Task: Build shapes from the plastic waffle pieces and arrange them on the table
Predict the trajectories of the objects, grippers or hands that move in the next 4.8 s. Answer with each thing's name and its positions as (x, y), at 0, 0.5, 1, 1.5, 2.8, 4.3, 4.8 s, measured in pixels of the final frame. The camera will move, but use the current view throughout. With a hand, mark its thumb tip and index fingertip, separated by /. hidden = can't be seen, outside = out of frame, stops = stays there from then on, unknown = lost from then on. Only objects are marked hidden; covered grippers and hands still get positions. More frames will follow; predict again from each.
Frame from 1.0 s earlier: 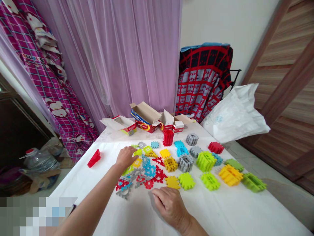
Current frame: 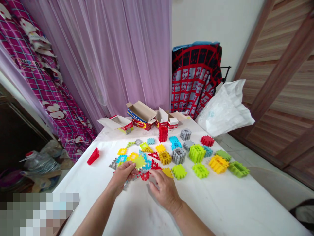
solid lime green square waffle piece: (139, 161) (144, 186) (179, 169) (178, 170) (179, 170) hidden (179, 169)
lime green window waffle piece: (144, 146) (144, 146) (144, 146) (144, 146) (144, 146) hidden (136, 168)
left hand: (137, 162)/(135, 167) (143, 182)/(141, 184) (140, 180)/(143, 180) (140, 181)/(142, 181) (140, 182)/(142, 182) (110, 167)/(116, 169) (127, 171)/(130, 171)
right hand: (151, 182)/(148, 171) (144, 195)/(141, 179) (184, 175)/(178, 167) (186, 177)/(179, 170) (187, 176)/(180, 172) (139, 146)/(140, 146) (135, 163)/(136, 161)

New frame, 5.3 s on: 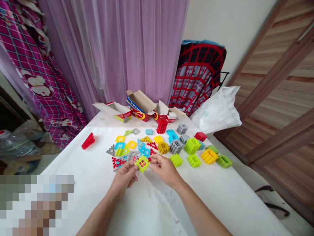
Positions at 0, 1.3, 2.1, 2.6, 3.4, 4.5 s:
lime green window waffle piece: (142, 164) (197, 159) (195, 158) stops
left hand: (140, 164)/(137, 166) (150, 173)/(149, 172) (150, 175)/(149, 173) (150, 175)/(149, 173) (107, 151)/(111, 153) (104, 150)/(110, 153)
right hand: (149, 164)/(147, 159) (203, 166)/(196, 154) (200, 164)/(191, 154) (202, 164)/(192, 153) (141, 142)/(137, 141) (130, 146)/(130, 146)

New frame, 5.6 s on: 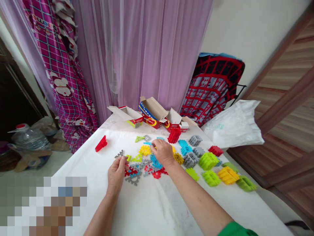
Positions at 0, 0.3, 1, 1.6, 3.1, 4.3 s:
blue window waffle piece: (148, 144) (151, 148) (149, 168) (153, 171) (152, 177) (151, 176)
left hand: (126, 155)/(128, 159) (136, 159)/(135, 163) (145, 167)/(144, 169) (150, 171)/(147, 171) (142, 166)/(141, 171) (149, 171)/(147, 174)
right hand: (152, 147)/(151, 147) (156, 150)/(155, 151) (157, 173)/(154, 170) (151, 181)/(155, 170) (159, 180)/(155, 177) (152, 185)/(150, 166)

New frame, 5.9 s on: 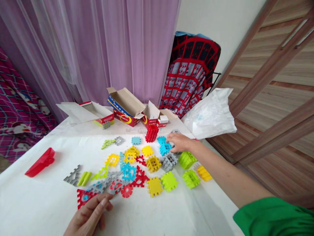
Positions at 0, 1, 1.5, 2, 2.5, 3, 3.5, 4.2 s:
blue square waffle piece with opening: (129, 172) (127, 172) (111, 180) (104, 197) (111, 211) (115, 199) (114, 210) (167, 144)
left hand: (106, 202)/(112, 197) (84, 192)/(94, 189) (101, 197)/(107, 190) (92, 194)/(96, 190) (102, 201)/(106, 200) (110, 202)/(112, 202) (113, 208)/(113, 207) (112, 203)/(119, 202)
right hand: (171, 151)/(166, 144) (130, 181)/(133, 175) (114, 181)/(116, 179) (115, 208)/(119, 208) (117, 202)/(113, 202) (118, 193)/(121, 193) (123, 214)/(115, 198) (174, 147)/(169, 140)

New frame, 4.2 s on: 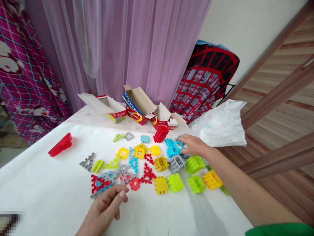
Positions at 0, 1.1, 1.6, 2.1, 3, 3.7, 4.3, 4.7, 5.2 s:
yellow window waffle piece: (123, 153) (123, 153) (123, 153) (123, 153) (123, 153) (123, 155) (128, 143) (122, 168) (127, 190)
left hand: (125, 191)/(128, 192) (123, 193)/(125, 193) (124, 192)/(127, 192) (124, 192)/(126, 193) (116, 178)/(118, 179) (86, 166)/(89, 167) (85, 165)/(90, 167) (114, 176)/(114, 176) (126, 194)/(123, 187)
right hand: (182, 150)/(178, 142) (179, 153)/(173, 147) (179, 154)/(173, 146) (182, 154)/(172, 144) (130, 158)/(133, 157) (126, 161)/(123, 156) (130, 143)/(128, 146) (127, 168)/(126, 173) (131, 182)/(125, 177)

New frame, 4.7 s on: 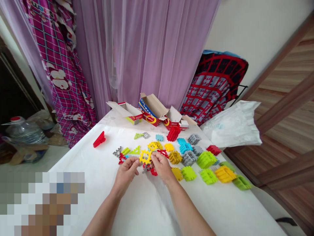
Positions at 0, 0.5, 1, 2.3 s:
yellow window waffle piece: (145, 157) (151, 173) (152, 171) (154, 168)
left hand: (142, 159)/(140, 162) (152, 171)/(147, 170) (153, 170)/(147, 174) (155, 170)/(151, 174)
right hand: (150, 155)/(149, 160) (154, 166)/(149, 163) (153, 181)/(151, 163) (160, 175)/(159, 170)

